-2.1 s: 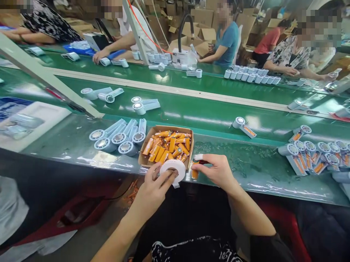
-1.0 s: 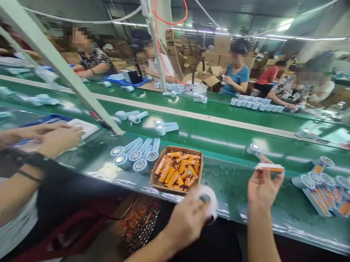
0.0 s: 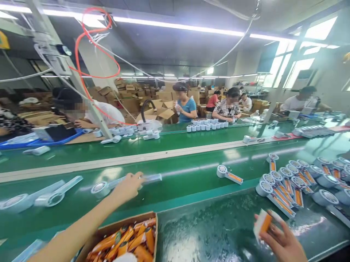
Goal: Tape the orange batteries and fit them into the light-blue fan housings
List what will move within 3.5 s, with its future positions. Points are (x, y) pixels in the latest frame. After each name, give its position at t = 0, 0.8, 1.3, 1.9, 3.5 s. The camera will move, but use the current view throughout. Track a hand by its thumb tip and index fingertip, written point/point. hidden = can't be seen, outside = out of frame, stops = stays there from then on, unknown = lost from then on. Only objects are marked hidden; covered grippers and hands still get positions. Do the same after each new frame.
orange battery: (215, 212) (195, 181) (197, 188) hidden (204, 190)
light-blue fan housing: (145, 180) (187, 189) (194, 191) (186, 190) (197, 190)
left hand: (133, 189)/(144, 185) (184, 185)/(184, 187) unknown

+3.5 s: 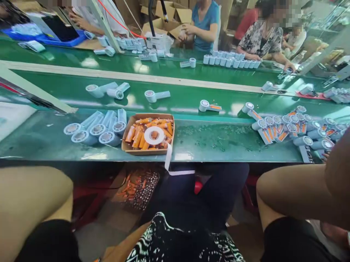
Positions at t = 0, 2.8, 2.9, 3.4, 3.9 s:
white tape roll: (154, 135) (159, 136) (160, 134) (142, 142) (151, 145)
orange battery: hidden hidden hidden (155, 127) (172, 123)

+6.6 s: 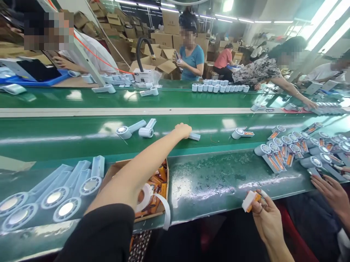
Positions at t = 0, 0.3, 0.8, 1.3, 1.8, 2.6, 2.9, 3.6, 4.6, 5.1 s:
white tape roll: (142, 197) (142, 197) (142, 197) (140, 196) (136, 203) (122, 216) (139, 211) (173, 202) (183, 204) (145, 188)
orange battery: (253, 202) (216, 150) (220, 147) (224, 145) (227, 142) stops
orange battery: hidden hidden hidden hidden hidden (150, 187) (176, 207) (192, 201) (207, 197) (234, 176)
light-blue fan housing: (191, 134) (190, 143) (191, 140) (195, 136) (223, 138) stops
right hand: (252, 199)/(254, 189) (215, 150)/(219, 146) (193, 143)/(194, 141) (197, 141)/(197, 139) (157, 214)/(166, 216) (149, 187)/(150, 183) (174, 204)/(175, 189) (191, 194)/(191, 185) (201, 199)/(213, 187) (232, 175)/(239, 169)

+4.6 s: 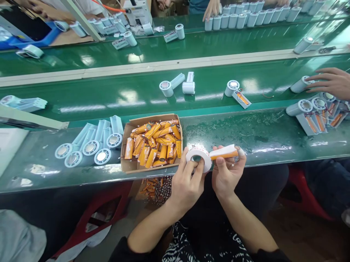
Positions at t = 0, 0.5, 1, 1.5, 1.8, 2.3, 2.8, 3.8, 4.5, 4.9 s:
white tape roll: (198, 159) (160, 143) (163, 145) (163, 145) (163, 145) (163, 145) (163, 145) (163, 145) hidden hidden
orange battery: (224, 154) (260, 134) (265, 154) (271, 157) (277, 153) (244, 112) (243, 104) hidden hidden hidden
light-blue fan housing: (189, 84) (189, 84) (197, 77) (217, 104) (217, 109) (216, 114) (217, 114) (212, 112) (223, 121) (224, 121)
left hand: (202, 168)/(206, 160) (159, 141)/(158, 135) (208, 87)/(199, 80) (212, 113)/(215, 106) (205, 119)/(207, 116) (204, 114)/(207, 116) (206, 114)/(209, 115) (212, 105)/(214, 102) (214, 116)/(224, 113) (217, 118)/(227, 116)
right hand: (218, 155)/(231, 145) (257, 134)/(265, 128) (260, 154)/(265, 147) (266, 156)/(267, 149) (263, 152)/(267, 141) (233, 117)/(236, 110) (234, 108)/(238, 103) (209, 119)/(211, 117) (220, 126)/(224, 125) (224, 129)/(227, 129)

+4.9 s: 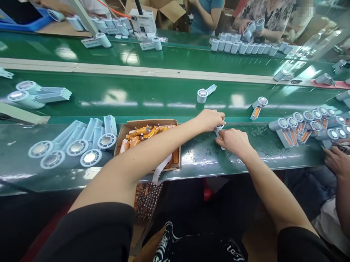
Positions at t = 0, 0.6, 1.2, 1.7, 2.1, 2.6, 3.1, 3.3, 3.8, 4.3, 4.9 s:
white tape roll: hidden (160, 147) (150, 157) (138, 162) (150, 172) (177, 176) (190, 172) (194, 173) (168, 139) (167, 147) (167, 147)
orange battery: hidden hidden hidden (159, 135) (167, 133) (197, 176) (215, 157) (220, 164) (262, 139) (259, 150) (253, 137)
light-blue fan housing: (220, 130) (232, 102) (240, 109) stops
light-blue fan housing: (206, 93) (206, 93) (206, 93) (206, 93) (206, 93) (206, 93) (206, 93) (206, 93) (206, 93) (241, 92) (213, 124)
left hand: (213, 127)/(221, 126) (153, 155)/(159, 148) (150, 166)/(154, 163) (135, 169)/(141, 169) (143, 178)/(150, 176) (170, 182)/(178, 177) (187, 181)/(194, 174) (192, 180)/(199, 174) (162, 148)/(172, 143) (234, 105)/(240, 95) (200, 123)/(203, 126)
right hand: (218, 138)/(221, 138) (231, 110)/(232, 109) (166, 182)/(179, 190) (165, 145)/(166, 138) (174, 138)/(176, 130) (191, 175)/(201, 180) (212, 151)/(210, 149) (215, 162)/(217, 154) (257, 137)/(262, 132) (250, 149)/(251, 142) (244, 139)/(249, 131)

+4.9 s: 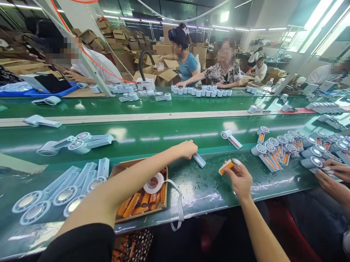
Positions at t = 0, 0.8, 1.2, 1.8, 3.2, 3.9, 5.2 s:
white tape roll: (154, 183) (154, 183) (154, 183) (154, 183) (156, 179) (118, 216) (181, 215)
orange battery: (226, 167) hidden hidden (200, 151) (185, 140) stops
light-blue fan housing: (196, 156) (193, 155) (193, 154) (198, 154) (180, 140) stops
left hand: (188, 156)/(191, 158) (196, 150)/(197, 150) (199, 153)/(196, 150) (197, 150)/(196, 148) (151, 192)/(155, 183) (117, 223)/(120, 222) (173, 222)/(182, 216)
right hand: (225, 168)/(229, 160) (194, 160)/(196, 156) (196, 160)/(198, 157) (197, 152)/(197, 154) (169, 221)/(176, 234) (149, 197)/(144, 201) (192, 214)/(192, 212)

